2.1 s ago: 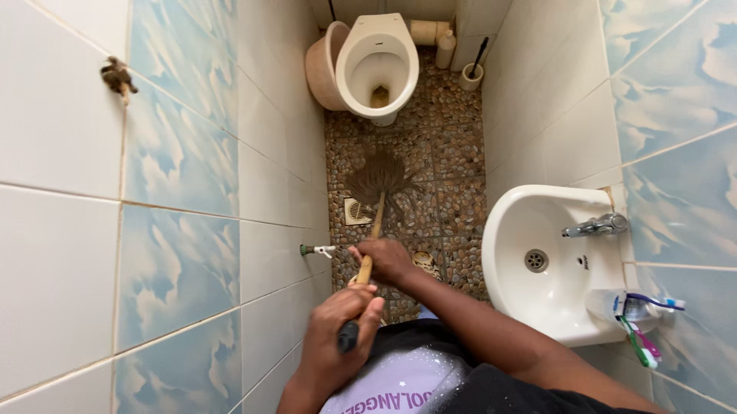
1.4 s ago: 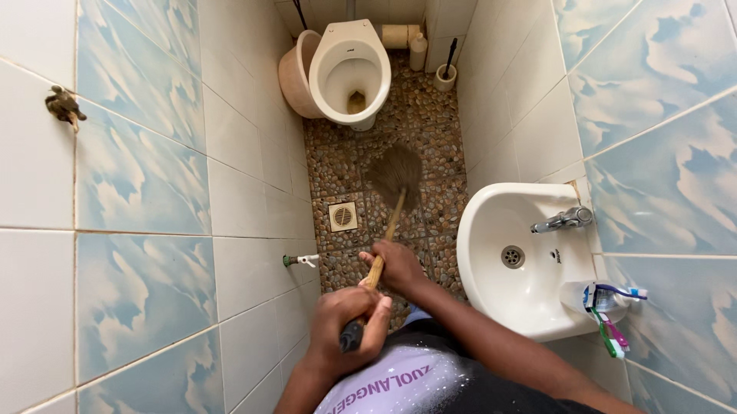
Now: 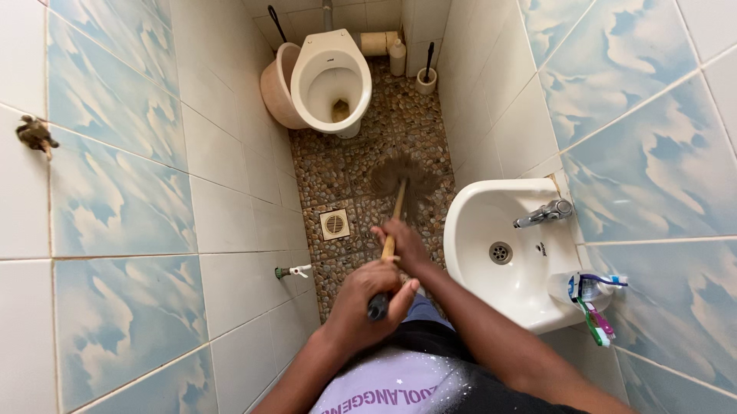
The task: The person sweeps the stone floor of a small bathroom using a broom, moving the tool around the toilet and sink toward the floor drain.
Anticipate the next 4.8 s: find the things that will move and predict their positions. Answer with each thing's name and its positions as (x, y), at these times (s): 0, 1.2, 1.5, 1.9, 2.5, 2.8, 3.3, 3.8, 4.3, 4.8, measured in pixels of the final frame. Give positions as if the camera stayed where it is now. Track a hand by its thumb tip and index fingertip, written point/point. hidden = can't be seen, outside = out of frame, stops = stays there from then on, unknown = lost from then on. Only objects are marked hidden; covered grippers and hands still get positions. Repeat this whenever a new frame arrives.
string mop with wooden handle: (396, 214) (418, 179) (422, 166) (418, 217) (401, 198) (328, 232) (310, 240) (400, 181) (411, 227) (398, 199)
left hand: (413, 287)/(394, 302) (409, 241)/(402, 253) (430, 238)/(410, 245) (400, 268)/(380, 287) (388, 262)/(382, 278) (313, 311)/(307, 326) (327, 308)/(320, 311) (399, 256)/(385, 264) (386, 276)/(371, 294) (395, 259)/(382, 277)
right hand: (375, 230)/(386, 242) (397, 191)/(396, 206) (411, 174)/(405, 188) (381, 238)/(397, 244) (380, 211)/(391, 217) (313, 251)/(323, 258) (306, 263)/(317, 263) (386, 200)/(388, 206) (380, 239)/(392, 250) (377, 213)/(391, 223)

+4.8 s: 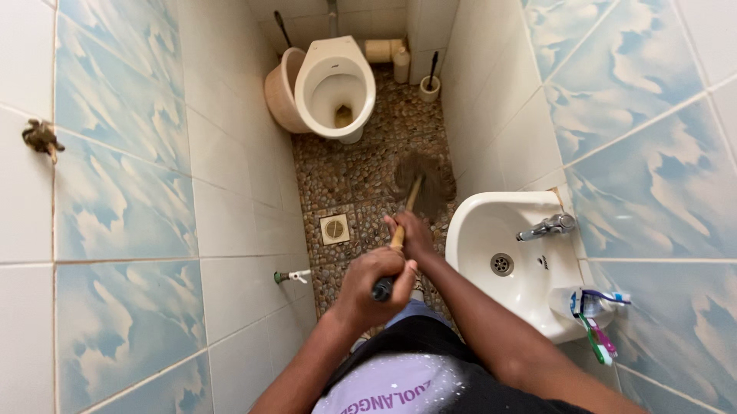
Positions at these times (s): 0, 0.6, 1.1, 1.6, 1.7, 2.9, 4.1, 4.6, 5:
string mop with wooden handle: (409, 207) (325, 231) (385, 207) (402, 198) (371, 200) (314, 256) (327, 266) (327, 244) (331, 269)
left hand: (408, 268)/(395, 285) (355, 290)/(350, 305) (421, 277)/(401, 288) (390, 272)/(385, 285) (362, 276)/(356, 290) (355, 301)/(345, 321) (315, 350)/(306, 365) (331, 315)/(326, 323) (306, 321)/(303, 337)
right hand: (385, 219)/(399, 230) (317, 259)/(326, 258) (374, 226)/(380, 232) (382, 217)/(391, 223) (357, 221)/(364, 228) (316, 273)/(327, 274) (314, 278)/(326, 284) (328, 271)/(328, 261) (316, 299)/(321, 290)

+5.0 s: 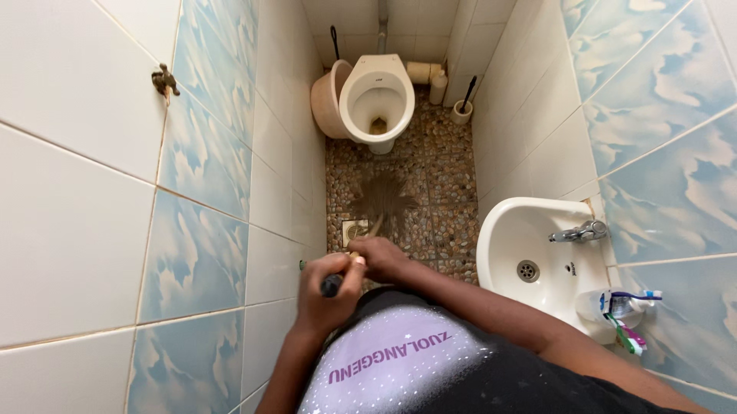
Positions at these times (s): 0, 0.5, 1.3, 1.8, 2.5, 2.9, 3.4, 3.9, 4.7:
string mop with wooden handle: (373, 230) (406, 208) (446, 165) (462, 194) (460, 174) (481, 184) (389, 213) (340, 246) (420, 259)
left hand: (357, 261)/(351, 277) (417, 242)/(400, 258) (466, 218)/(446, 226) (474, 224)/(457, 241) (467, 203)/(455, 221) (478, 213)/(466, 226) (354, 262)/(346, 278) (334, 310)/(331, 314) (398, 331)/(396, 343)
right hand: (350, 263)/(355, 256) (380, 241)/(387, 235) (420, 191)/(424, 197) (418, 219)/(434, 230) (424, 195)/(432, 207) (437, 206)/(447, 213) (354, 239)/(362, 244) (317, 271)/(334, 272) (385, 275)/(391, 283)

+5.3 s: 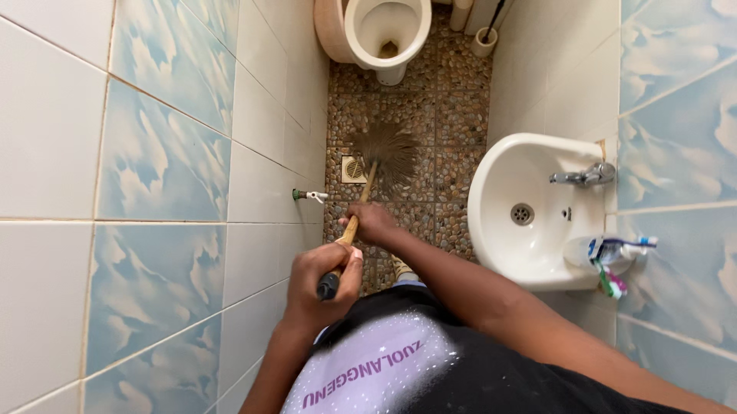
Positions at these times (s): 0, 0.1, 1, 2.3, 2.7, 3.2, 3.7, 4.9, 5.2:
string mop with wooden handle: (364, 198) (359, 209) (363, 194) (311, 251) (332, 262) (433, 273) (340, 266) (422, 269) (425, 217)
left hand: (355, 256)/(348, 269) (342, 261)/(329, 281) (362, 293)/(342, 298) (282, 344)/(257, 363) (315, 357)/(288, 370) (385, 337)/(363, 346) (289, 357)/(269, 379) (383, 327)/(357, 341) (421, 308)/(395, 315)
right hand: (338, 222)/(350, 222) (331, 235)/(344, 237) (349, 216)/(357, 215) (295, 268)/(307, 269) (312, 274)/(327, 275) (391, 269)/(407, 275) (311, 275)/(325, 276) (374, 268)/(390, 274) (393, 224)/(401, 231)

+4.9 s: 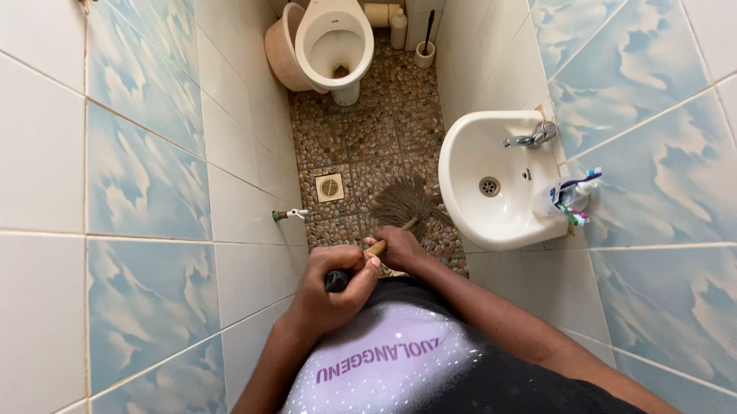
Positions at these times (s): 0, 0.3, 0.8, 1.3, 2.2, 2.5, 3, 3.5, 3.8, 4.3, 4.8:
string mop with wooden handle: (407, 225) (401, 182) (409, 192) (399, 170) (335, 187) (339, 211) (340, 177) (339, 218) (341, 193) (379, 156) (395, 158)
left hand: (375, 263)/(354, 281) (408, 244)/(386, 255) (386, 217)/(374, 239) (391, 198)/(382, 217) (344, 233)/(325, 252) (327, 234)/(306, 259) (362, 228)/(343, 245) (315, 246)/(297, 277) (355, 229)/(343, 247) (397, 198)/(389, 206) (367, 201)/(352, 218)
right hand: (364, 245)/(381, 250) (376, 205)/(385, 211) (376, 222)/(386, 224) (373, 195)/(384, 200) (321, 221)/(336, 225) (318, 242)/(335, 247) (332, 206)/(345, 206) (314, 250)/(327, 250) (330, 221)/(336, 223) (364, 183)/(375, 189) (371, 183)/(382, 192)

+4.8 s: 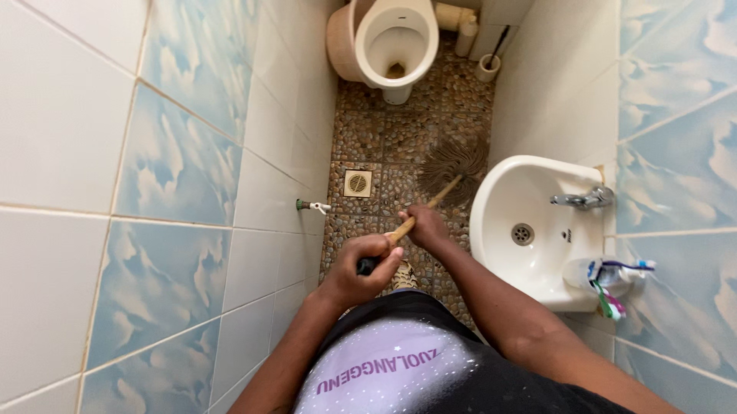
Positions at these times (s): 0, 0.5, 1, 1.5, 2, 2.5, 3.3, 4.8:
string mop with wooden handle: (433, 202) (324, 204) (367, 212) (326, 233) (306, 270) (379, 333) (312, 330) (328, 371)
left hand: (397, 255)/(377, 269) (331, 275)/(317, 288) (346, 278)/(333, 291) (279, 314)/(261, 329) (285, 373)/(267, 390) outside outside outside
right hand: (399, 213)/(408, 225) (317, 231)/(326, 229) (350, 228)/(362, 234) (312, 247)/(322, 253) (302, 285)/(316, 283) (361, 328)/(375, 333) (294, 329)/(306, 329) (312, 370)/(314, 359)

